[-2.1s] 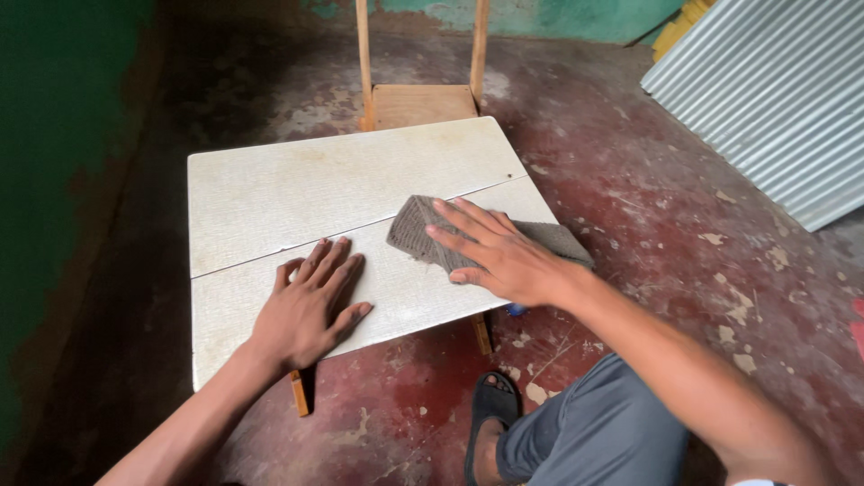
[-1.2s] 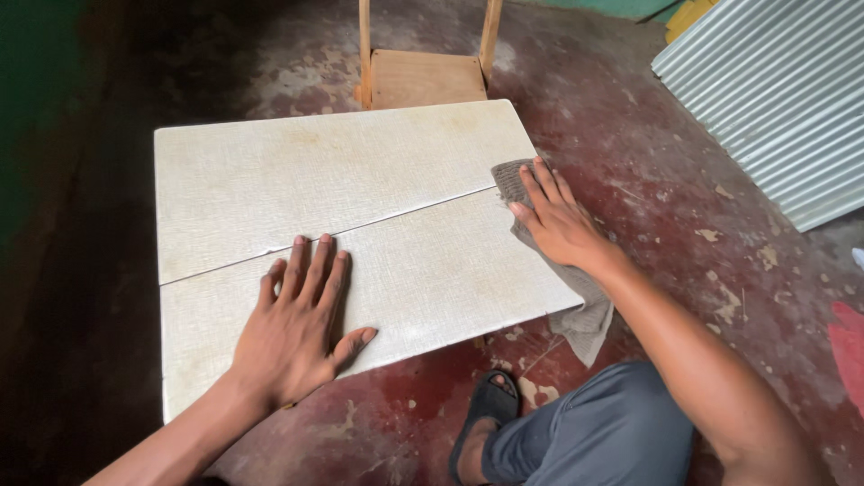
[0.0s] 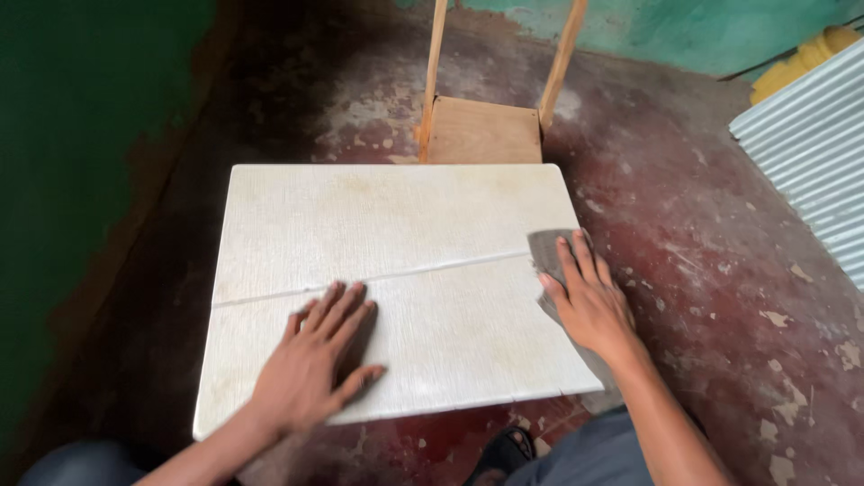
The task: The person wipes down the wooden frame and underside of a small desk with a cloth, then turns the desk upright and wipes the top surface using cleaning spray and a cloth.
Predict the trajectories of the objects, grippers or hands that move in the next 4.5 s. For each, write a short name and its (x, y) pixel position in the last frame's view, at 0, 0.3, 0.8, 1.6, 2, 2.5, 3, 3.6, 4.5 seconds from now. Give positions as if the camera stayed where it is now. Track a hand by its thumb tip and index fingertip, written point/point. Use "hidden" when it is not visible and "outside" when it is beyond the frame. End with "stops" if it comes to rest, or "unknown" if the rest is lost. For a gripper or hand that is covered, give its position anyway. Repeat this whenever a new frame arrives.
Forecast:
grey-brown knitted cloth: (567, 290) (560, 301) (556, 317) (554, 276) (560, 329) (492, 289) (458, 311) (473, 323) (464, 313)
blue spray bottle with white trigger: (541, 376) (541, 376) (541, 376) hidden hidden hidden hidden hidden outside
left hand: (381, 370)/(369, 297) (405, 340)/(384, 277) (429, 321)/(414, 260) (434, 353)/(420, 284) (422, 331)/(400, 270) (406, 314)/(387, 270) (418, 319)/(406, 275) (427, 329)/(419, 285) (394, 277)/(375, 230)
right hand: (544, 277)/(564, 238) (535, 281)/(551, 241) (527, 310)/(538, 261) (529, 235)/(552, 202) (482, 320)/(476, 271) (405, 289)/(393, 266) (691, 313)/(692, 278) (585, 414)/(593, 394) outside

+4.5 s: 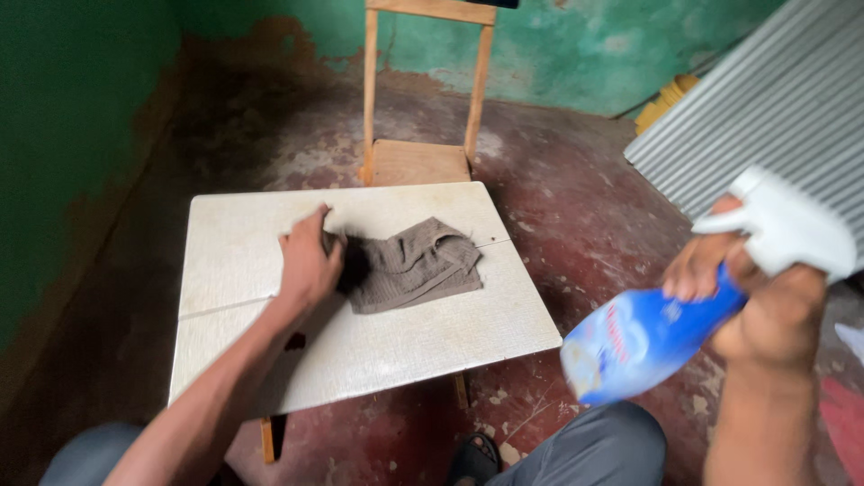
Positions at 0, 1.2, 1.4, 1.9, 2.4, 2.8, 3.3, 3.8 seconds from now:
grey-brown knitted cloth: (405, 267) (419, 272) stops
blue spray bottle with white trigger: (682, 317) (422, 405) (420, 408) (419, 406) (417, 408) stops
left hand: (347, 240)/(330, 209) (361, 276)/(381, 274) (361, 276)/(381, 275) (355, 284)/(376, 281) (359, 291)/(377, 286) (360, 292)/(377, 288) (357, 291)/(374, 286) (350, 286)/(367, 282)
right hand: (740, 257)/(716, 225) (397, 361)/(405, 349) (398, 361)/(407, 349) (400, 361)/(408, 348) (398, 363)/(407, 354) stops

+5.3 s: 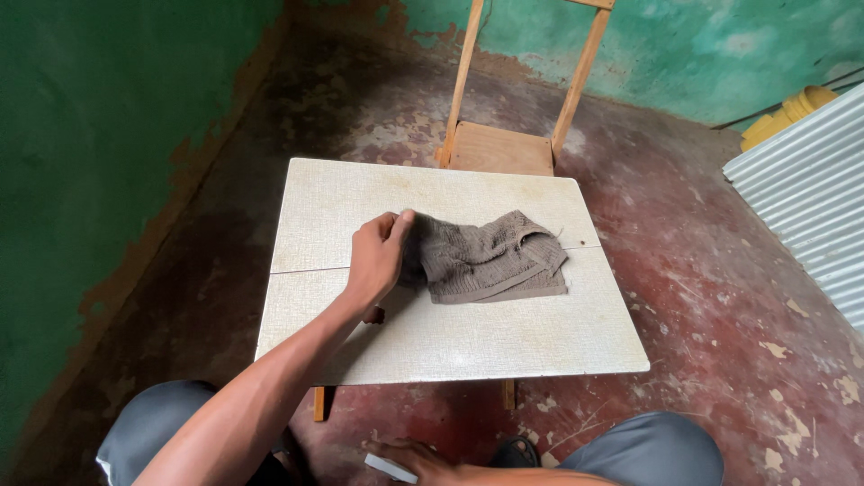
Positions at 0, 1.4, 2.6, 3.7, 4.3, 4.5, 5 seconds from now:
grey-brown knitted cloth: (479, 257) (492, 255) (494, 258) (484, 273) (505, 285) stops
blue spray bottle with white trigger: (393, 471) (423, 455) stops
left hand: (415, 215)/(413, 237) (419, 257)/(441, 237) (431, 256)/(447, 244) (458, 273)/(427, 272) (451, 254)/(420, 268) (465, 277)/(433, 272) (455, 257)/(435, 267)
right hand: outside/(367, 441) (472, 330)/(455, 313) (462, 274)/(468, 255) (505, 284)/(511, 259) (519, 275)/(530, 275) (520, 268)/(532, 272) (510, 280)/(524, 273)

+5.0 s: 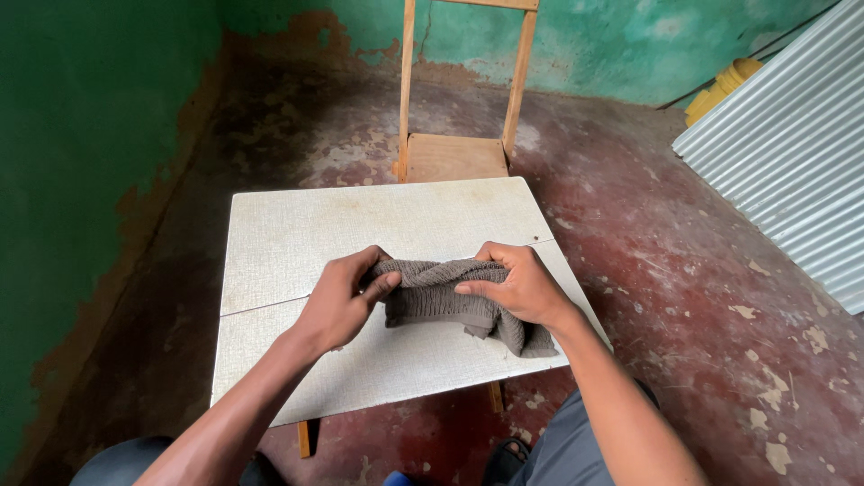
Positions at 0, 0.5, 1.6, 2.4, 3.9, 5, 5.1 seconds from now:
grey-brown knitted cloth: (454, 296) (462, 305) (541, 245) (519, 281) (541, 232) (520, 231) (453, 222)
left hand: (400, 277)/(384, 289) (413, 296)/(396, 302) (353, 233)/(380, 257) (262, 228)/(212, 209) (282, 247)/(224, 230) (240, 227)/(233, 248) (240, 227)/(234, 247)
right hand: (460, 291)/(474, 282) (478, 286)/(477, 277) (560, 216)/(563, 198) (453, 281)/(465, 245) (496, 208)/(512, 187) (446, 200)/(452, 181) (383, 212)/(380, 188)

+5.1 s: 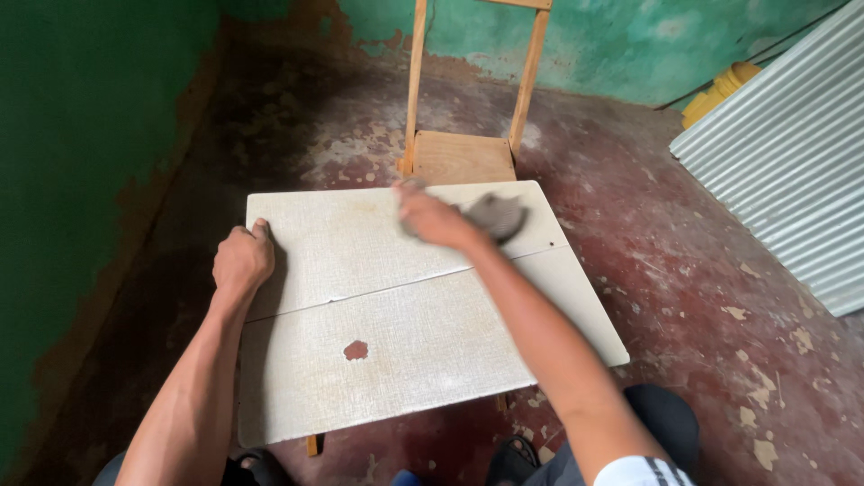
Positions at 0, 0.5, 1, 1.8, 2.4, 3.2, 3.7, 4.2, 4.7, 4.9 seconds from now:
grey-brown knitted cloth: (473, 220) (452, 220) (439, 220) (438, 218) (428, 227) (436, 242) (395, 241) (415, 223) (453, 224) (427, 222)
right hand: (403, 209)/(399, 184) (376, 201)/(385, 174) (370, 207)/(376, 177) (367, 211)/(374, 180) (364, 231)/(363, 198) (375, 251)/(380, 211) (319, 258)/(320, 217) (333, 212)/(342, 177) (387, 208)/(403, 176) (345, 212)/(354, 179)

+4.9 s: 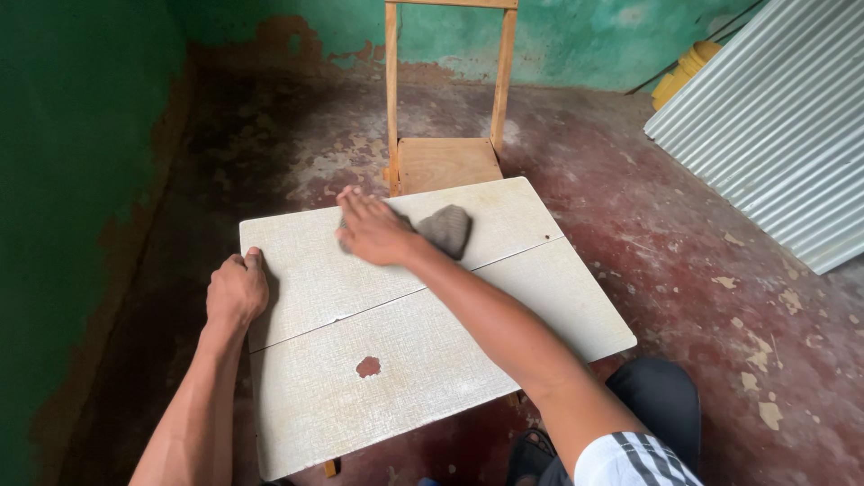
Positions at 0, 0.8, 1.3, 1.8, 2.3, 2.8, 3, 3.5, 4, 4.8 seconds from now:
grey-brown knitted cloth: (419, 229) (373, 263) (344, 239) (338, 277) (350, 270) (332, 224) (333, 228) (324, 261) (356, 345) (363, 342)
left hand: (252, 247)/(246, 266) (245, 247)/(252, 258) (236, 252)/(261, 260) (268, 260)/(287, 260) (274, 264)/(283, 257) (278, 271)/(288, 266) (273, 271)/(288, 269) (275, 274)/(285, 267) (279, 277)/(290, 273) (273, 227)/(250, 233)
right hand: (335, 226)/(341, 192) (306, 301)/(290, 256) (262, 243)/(247, 210) (269, 323)/(240, 279) (281, 310)/(270, 260) (232, 235)/(230, 201) (244, 223)/(256, 215) (237, 297)/(216, 267) (284, 424)/(249, 388) (292, 419)/(273, 385)

